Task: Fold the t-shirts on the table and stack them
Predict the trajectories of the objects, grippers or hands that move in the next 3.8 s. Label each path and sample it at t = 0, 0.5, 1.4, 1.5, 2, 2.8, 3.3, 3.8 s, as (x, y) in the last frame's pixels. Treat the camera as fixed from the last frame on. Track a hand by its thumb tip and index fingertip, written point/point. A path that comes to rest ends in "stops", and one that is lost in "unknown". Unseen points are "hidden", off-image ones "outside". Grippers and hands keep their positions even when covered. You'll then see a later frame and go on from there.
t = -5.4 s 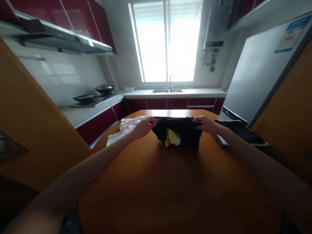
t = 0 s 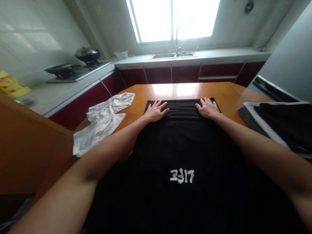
black t-shirt with white lettering: (182, 162) (183, 162) (182, 160) (182, 161) (184, 166) (187, 186) (182, 167) (182, 165)
left hand: (169, 110)/(166, 104) (163, 111)/(160, 105) (183, 122)/(183, 112) (184, 123)/(183, 113) (184, 160)/(187, 140) (147, 124)/(143, 122) (150, 103)/(148, 104) (151, 101)/(150, 100)
right hand: (196, 104)/(201, 100) (196, 104)/(201, 100) (185, 118)/(185, 110) (185, 119)/(185, 111) (191, 154)/(187, 137) (206, 208)/(197, 182) (225, 208)/(211, 185) (213, 202)/(204, 184)

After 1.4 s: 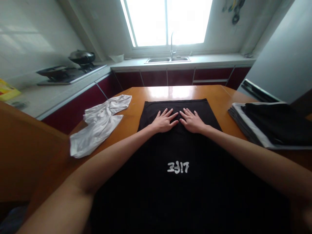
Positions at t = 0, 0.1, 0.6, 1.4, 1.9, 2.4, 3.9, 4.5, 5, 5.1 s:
black t-shirt with white lettering: (178, 157) (178, 158) (180, 161) (183, 177) (179, 163) stops
left hand: (178, 121)/(178, 112) (179, 122)/(179, 113) (180, 156)/(182, 137) (144, 123)/(141, 122) (147, 104)/(145, 106) (147, 102)/(147, 101) (158, 107)/(157, 102) (160, 111)/(157, 105) (165, 122)/(159, 113) (165, 122)/(159, 113)
right hand: (180, 117)/(180, 110) (181, 119)/(180, 111) (186, 150)/(183, 135) (200, 195)/(191, 173) (215, 193)/(204, 175) (206, 191)/(198, 176) stops

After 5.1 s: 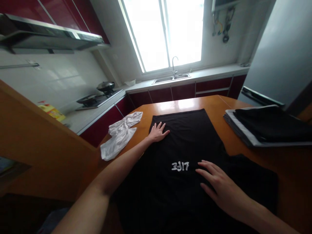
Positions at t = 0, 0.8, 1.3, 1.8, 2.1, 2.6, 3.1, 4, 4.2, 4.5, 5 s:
black t-shirt with white lettering: (180, 162) (180, 162) (182, 165) (183, 168) (182, 175) (183, 189) (188, 214) (192, 182) stops
left hand: (169, 130)/(165, 124) (149, 144)/(149, 136) (126, 171)/(123, 172) (126, 180)/(124, 174) (132, 212)/(135, 194) outside (139, 195)/(145, 186) (152, 124)/(152, 123) (152, 123)/(150, 121) (154, 124)/(151, 122) (162, 129)/(162, 124)
right hand: (203, 183)/(195, 172) (225, 154)/(221, 148) (240, 159)/(243, 155) (251, 165)/(257, 165) (244, 199)/(239, 191) outside outside (162, 157)/(164, 160) (163, 157)/(163, 159) (163, 157)/(163, 159) (178, 133)/(176, 130)

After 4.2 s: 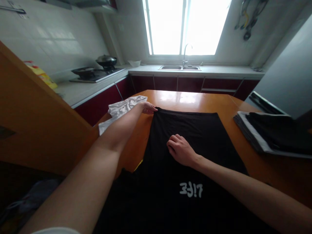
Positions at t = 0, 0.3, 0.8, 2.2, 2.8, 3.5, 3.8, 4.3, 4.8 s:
black t-shirt with white lettering: (190, 175) (189, 176) (189, 175) (190, 185) (190, 185) (187, 180) (192, 188) (193, 186) (190, 185)
left hand: (157, 110)/(156, 108) (160, 112)/(156, 109) (167, 118)/(168, 113) (162, 220)/(167, 185) outside/(175, 215) outside/(173, 211) outside/(241, 216) (272, 190)/(267, 182) (276, 181)/(282, 180)
right hand: (169, 147)/(168, 149) (169, 147)/(168, 148) (186, 125)/(184, 122) (235, 206)/(225, 179) outside/(233, 217) (298, 212)/(298, 211) outside outside outside

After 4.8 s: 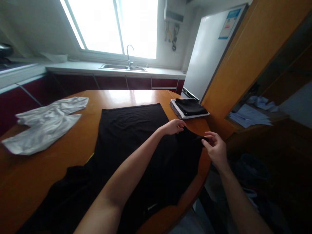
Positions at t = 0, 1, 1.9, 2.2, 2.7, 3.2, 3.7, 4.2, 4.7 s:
black t-shirt with white lettering: (136, 151) (137, 153) (139, 152) (138, 152) (140, 152) (142, 156) stops
left hand: (183, 130)/(185, 129) (167, 141)/(169, 136) (175, 128)/(177, 123) (176, 131)/(177, 125) (164, 119)/(167, 118) (158, 117)/(159, 114) (169, 120)/(173, 122) (177, 198)/(180, 170) (90, 188)/(96, 174)
right hand: (202, 139)/(205, 134) (189, 163)/(188, 159) (174, 176)/(171, 157) (168, 185)/(166, 162) (185, 143)/(183, 133) (167, 149)/(166, 135) (168, 119)/(164, 114) (161, 127)/(161, 122) (161, 127)/(158, 122)

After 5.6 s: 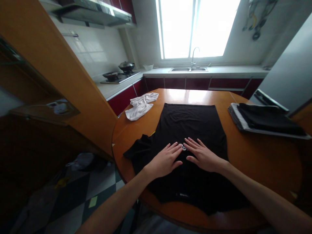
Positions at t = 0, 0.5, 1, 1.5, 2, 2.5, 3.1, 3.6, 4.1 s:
left hand: (182, 163)/(187, 149) (189, 227)/(194, 203) (184, 227)/(192, 214) (177, 180)/(182, 159) (172, 168)/(175, 155) (170, 171)/(172, 154) (130, 149)/(127, 146) (131, 149)/(130, 151) (169, 160)/(171, 156)
right hand: (186, 158)/(182, 144) (191, 148)/(186, 139) (191, 147)/(188, 139) (186, 160)/(182, 143) (187, 159)/(179, 145) (186, 172)/(178, 150) (186, 161)/(179, 148) stops

